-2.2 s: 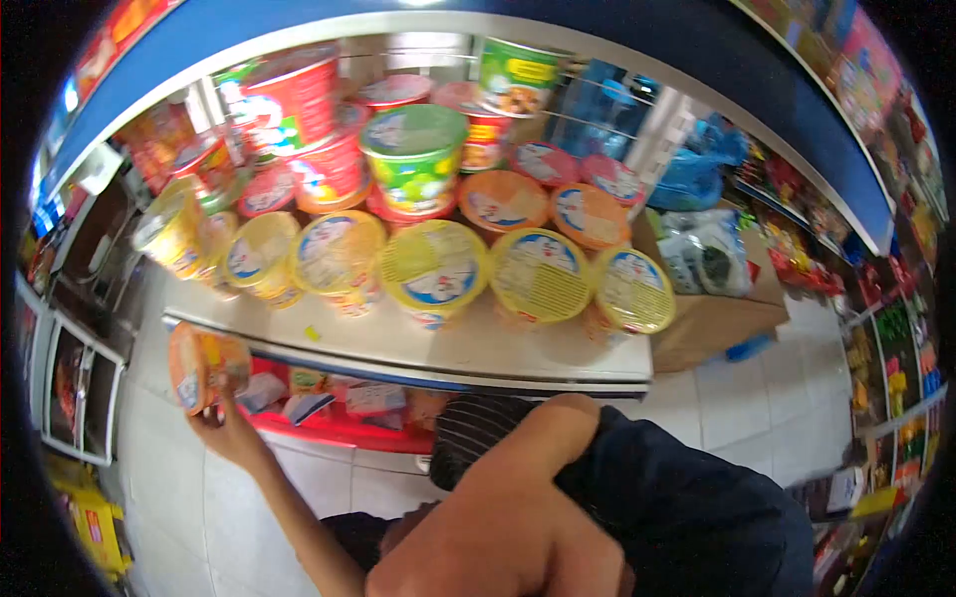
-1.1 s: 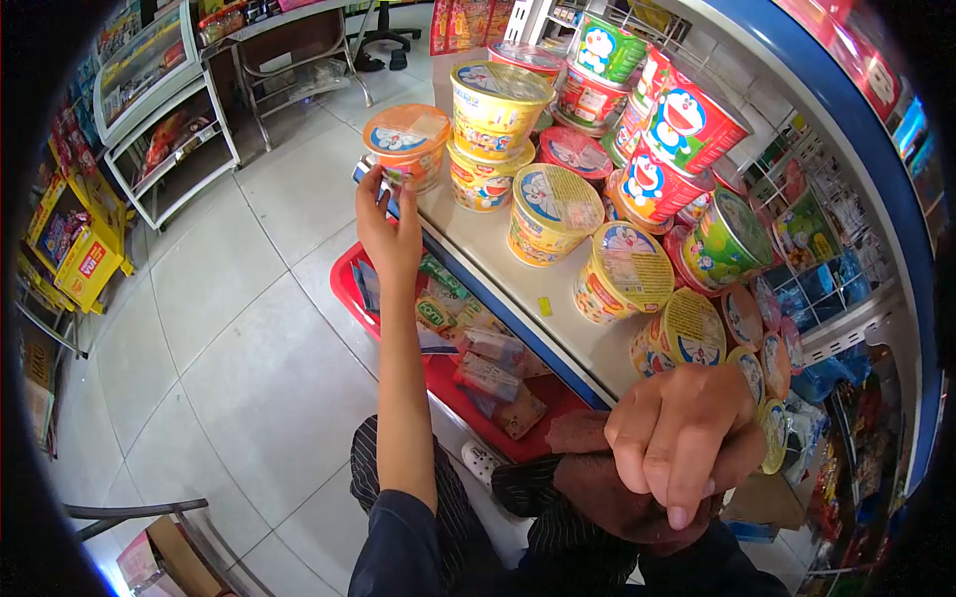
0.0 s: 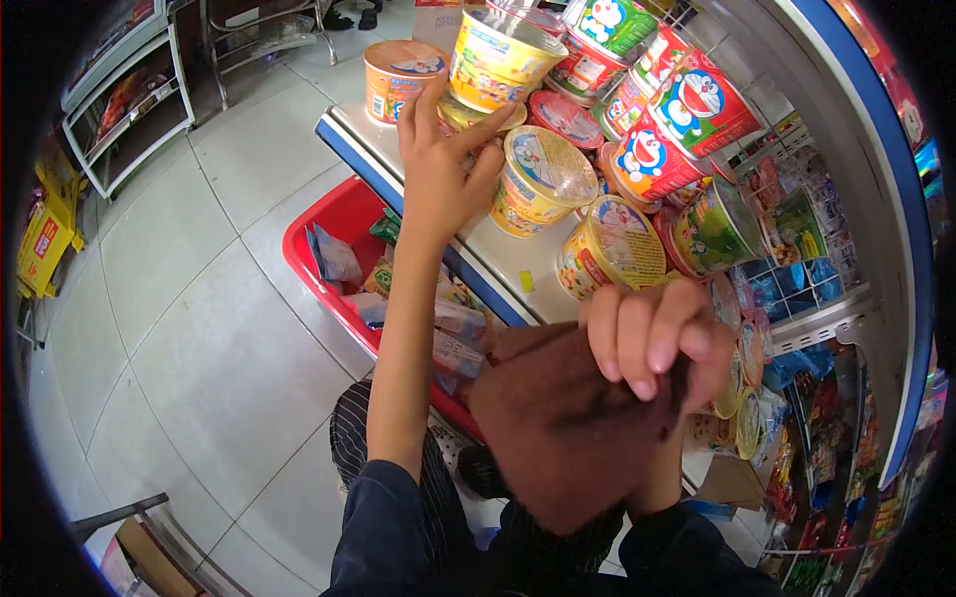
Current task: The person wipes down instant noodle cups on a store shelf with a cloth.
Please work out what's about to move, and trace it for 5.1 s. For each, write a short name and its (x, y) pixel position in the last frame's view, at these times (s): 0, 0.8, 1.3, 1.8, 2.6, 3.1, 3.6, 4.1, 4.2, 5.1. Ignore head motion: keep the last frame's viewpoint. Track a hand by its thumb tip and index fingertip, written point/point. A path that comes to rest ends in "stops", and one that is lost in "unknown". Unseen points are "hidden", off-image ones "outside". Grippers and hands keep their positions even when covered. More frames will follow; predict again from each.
yellow noodle cup: (499, 61) (464, 41) (455, 419) (378, 394) (384, 376) (362, 368) (441, 381) (381, 291) (453, 165) (617, 107)
brown cloth: (568, 421) (570, 370) (538, 405) (460, 396) (507, 410) (450, 333) (564, 403) (508, 396) (485, 384) (482, 295)
red Doraemon noodle cup: (705, 107) (705, 107) (705, 107) (705, 107) (705, 107) (705, 107) (705, 107) (705, 107) (705, 107) (707, 133)
left hand: (493, 147)/(516, 110) (513, 72)/(527, 38) (486, 435)/(502, 447) (426, 424)/(321, 352) (440, 397)/(352, 346) (439, 366)/(358, 325) (463, 442)/(403, 369) (431, 339)/(339, 296) (498, 240)/(411, 168) (711, 112)/(692, 82)
right hand: (680, 341)/(660, 365) (690, 257)/(647, 277) (557, 328)/(500, 298) (461, 324)/(415, 299) (483, 323)/(453, 291) (438, 421)/(425, 335) (549, 322)/(489, 328) (513, 310)/(480, 303) (498, 290)/(472, 281) (484, 323)/(470, 303)

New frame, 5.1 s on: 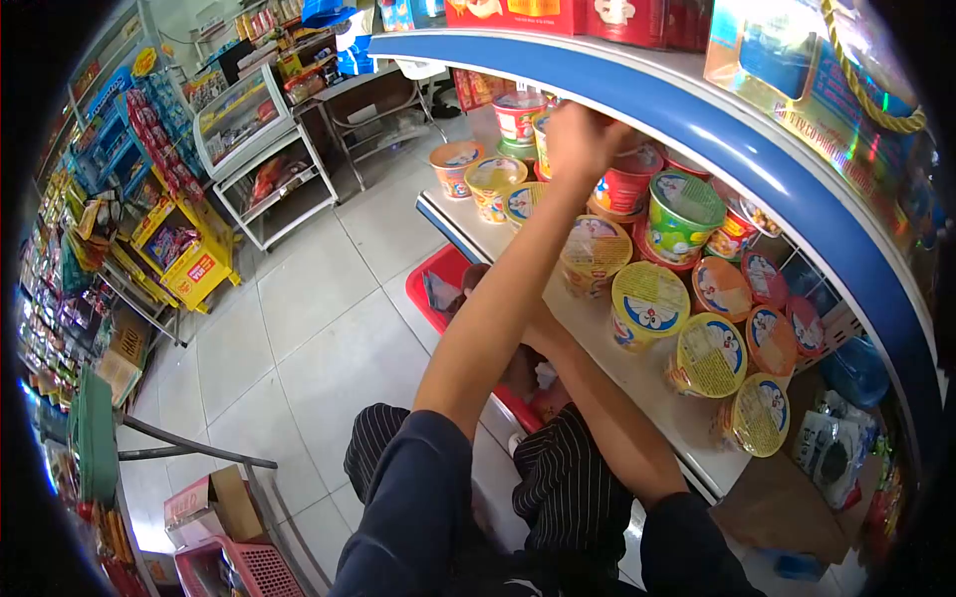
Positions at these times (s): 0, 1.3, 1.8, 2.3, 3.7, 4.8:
brown cloth: (478, 284) (488, 354) (511, 324) (488, 343) (448, 319) (458, 344)
red Doraemon noodle cup: (624, 142) (483, 149) stops
red Doraemon noodle cup: hidden (599, 128) (460, 276) (420, 315) (406, 307) (409, 306)
left hand: (614, 125)/(595, 111) (550, 102)/(548, 98) (484, 335)/(417, 296) (444, 345)/(390, 333) (398, 293)/(410, 287) (425, 331)/(429, 313)
right hand: (474, 297)/(477, 292) (501, 243)/(471, 255) (520, 255)/(483, 249) (459, 304)/(451, 288) (437, 298)/(443, 276) (447, 295)/(445, 278)

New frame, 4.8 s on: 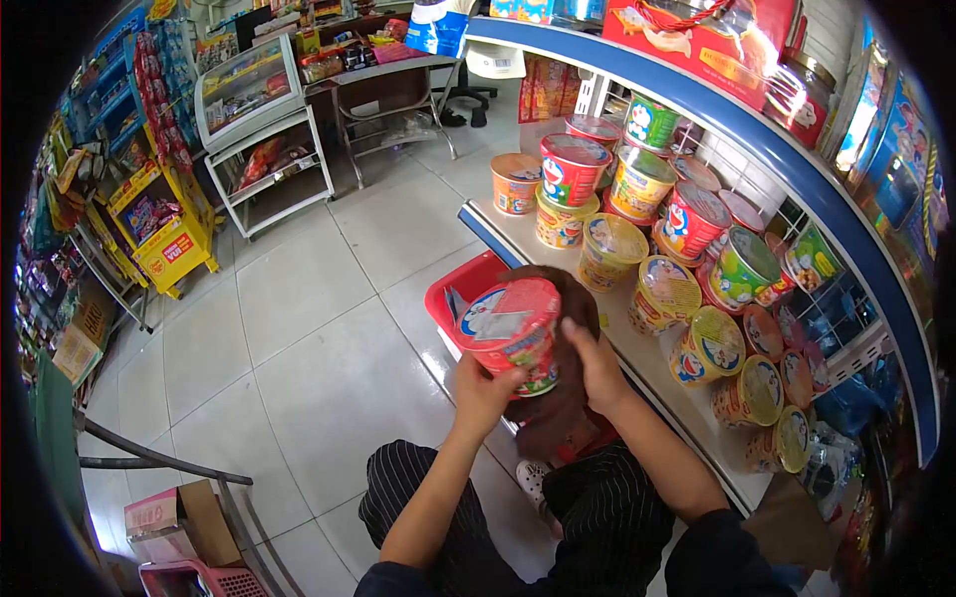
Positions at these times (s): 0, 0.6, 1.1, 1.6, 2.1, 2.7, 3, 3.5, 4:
brown cloth: (562, 381) (558, 395) (575, 329) (559, 268) (495, 308) hidden hidden hidden hidden
red Doraemon noodle cup: (511, 336) (504, 333) (441, 307) hidden hidden hidden hidden hidden hidden
left hand: (515, 363)/(500, 340) (532, 380)/(487, 334) (458, 318)/(427, 304) (452, 327)/(419, 312) (433, 327)/(406, 316) (433, 323)/(402, 309) (416, 318)/(386, 302) (394, 305)/(366, 288) (415, 283)/(385, 267)
right hand: (560, 327)/(543, 306) (555, 314)/(524, 322) (607, 280)/(575, 282) (614, 244)/(563, 235) (556, 256)/(523, 249) (525, 271)/(501, 261) (484, 268)/(470, 259) (441, 252)/(439, 243) (485, 244)/(476, 235)

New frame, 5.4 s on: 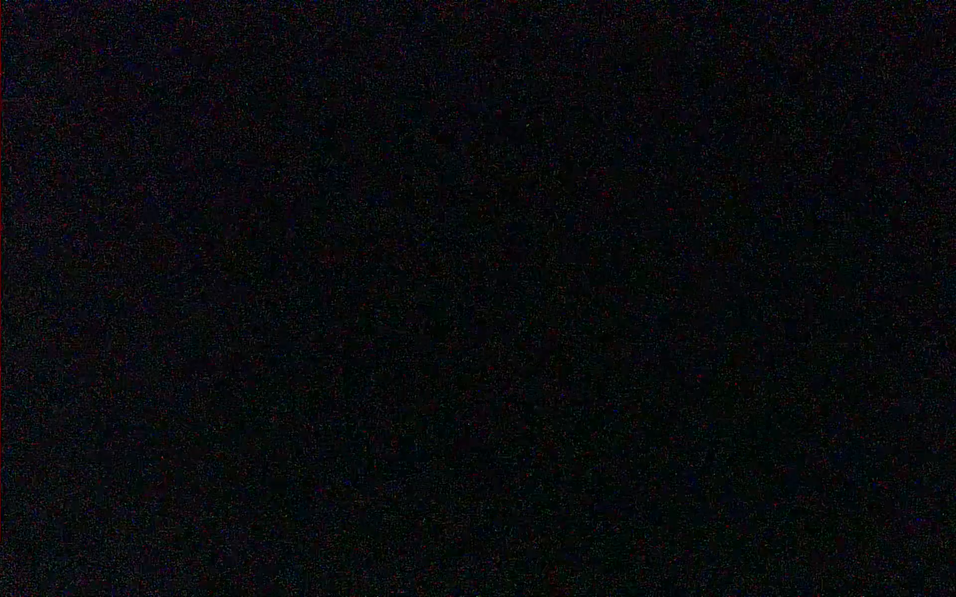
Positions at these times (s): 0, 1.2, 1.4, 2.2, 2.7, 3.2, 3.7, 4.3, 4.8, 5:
brown cloth: hidden (529, 301) (500, 448) (576, 375) (600, 388) (547, 396) (554, 406) (567, 406) (581, 384) (543, 383)
red Doraemon noodle cup: hidden hidden (529, 352) (548, 389) (518, 383) (511, 394) (514, 382) (467, 344) (611, 227) (612, 232)
left hand: (431, 331)/(399, 319) (466, 383)/(434, 370) (517, 405)/(489, 381) (556, 411)/(524, 362) (530, 406)/(480, 361) (537, 422)/(476, 369) (527, 397)/(511, 356) (517, 371)/(479, 349) (642, 246)/(588, 218) (717, 274)/(688, 217)
right hand: (468, 279)/(464, 276) (499, 300)/(480, 304) (455, 421)/(454, 392) (556, 315)/(566, 280) (564, 319)/(562, 327) (527, 401)/(518, 344) (530, 398)/(527, 344) (551, 344)/(523, 351) (563, 314)/(545, 334) (534, 340)/(537, 329)

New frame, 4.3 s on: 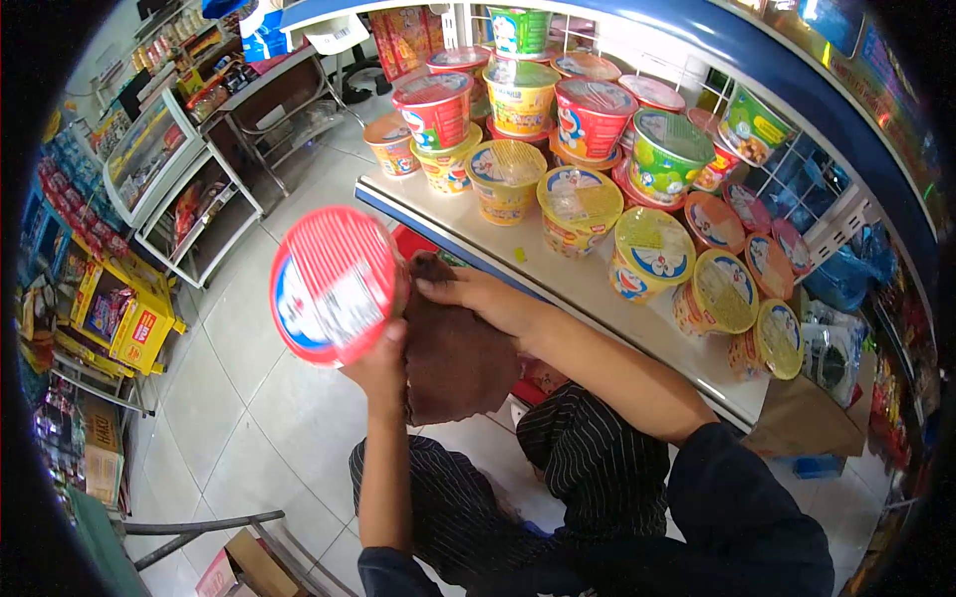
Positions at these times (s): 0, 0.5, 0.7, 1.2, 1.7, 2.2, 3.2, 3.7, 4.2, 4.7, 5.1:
brown cloth: (453, 351) (490, 315) (449, 315) (455, 362) (459, 436) (454, 248) (450, 285) (435, 317) (444, 275) (468, 323) (446, 327)
red Doraemon noodle cup: (341, 287) (511, 129) stops
green noodle cup with yellow label: (753, 127) (753, 127) (753, 127) (639, 156) (406, 250) (407, 288) (409, 313) (393, 330) (440, 339) (408, 302) (392, 300)
left hand: (392, 313)/(355, 290) (548, 148)/(481, 121) (645, 181)/(593, 106) (777, 135)/(783, 95) (455, 311)/(343, 300) (435, 338)/(375, 315) (421, 318)/(354, 297) (400, 327)/(398, 301) (491, 359)/(444, 332) (421, 312)/(377, 296) (364, 302)/(381, 293)
right hand: (421, 278)/(397, 288) (458, 235)/(443, 259) (429, 268)/(440, 253) (418, 347)/(415, 339) (424, 399)/(418, 377) (454, 233)/(419, 249) (422, 305)/(414, 275) (415, 340)/(401, 265) (445, 240)/(434, 283) (446, 270)/(429, 283) (439, 320)/(428, 277)

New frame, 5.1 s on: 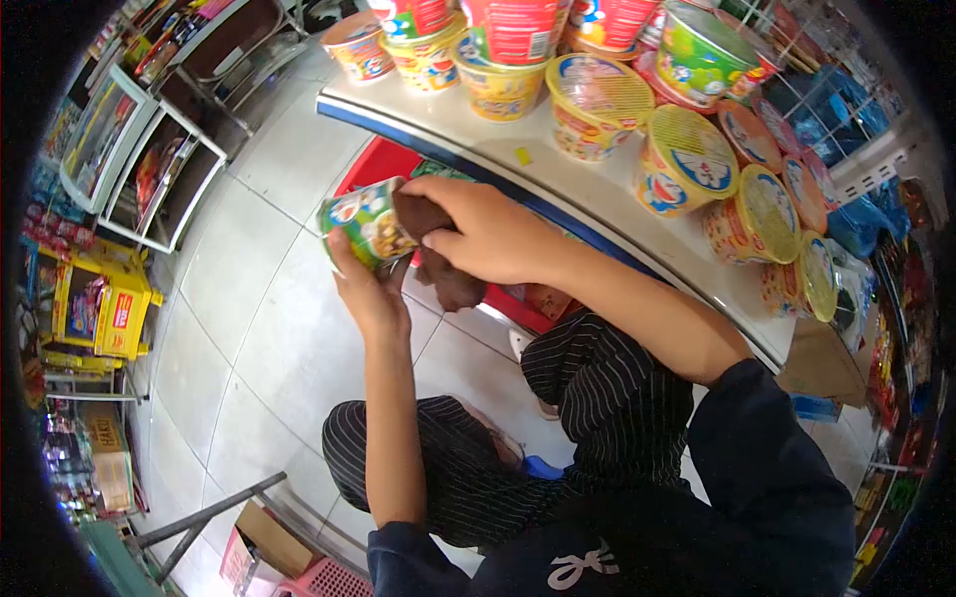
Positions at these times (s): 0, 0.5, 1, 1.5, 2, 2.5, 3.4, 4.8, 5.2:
brown cloth: (436, 251) (487, 298) (468, 261) (451, 228) (428, 230) (423, 242) (356, 307) (514, 195) (526, 236)
green noodle cup with yellow label: (366, 224) (385, 236) (452, 202) (631, 64) (487, 75) stops
green Doraemon noodle cup: outside outside outside outside outside outside (295, 92) (519, 273) (512, 296)
left hand: (329, 230)/(352, 217) (432, 274)/(341, 201) (451, 283)/(432, 254) (425, 248)/(413, 213) (416, 250)/(398, 215) (416, 262)/(396, 227) (300, 300)/(289, 234) (503, 315)/(443, 253) (506, 326)/(439, 259)
right hand: (427, 243)/(409, 188) (424, 309)/(391, 191) (457, 325)/(460, 152) (629, 102)/(697, 85) outside outside (318, 201)/(232, 152) (504, 234)/(514, 181) (504, 293)/(531, 218)

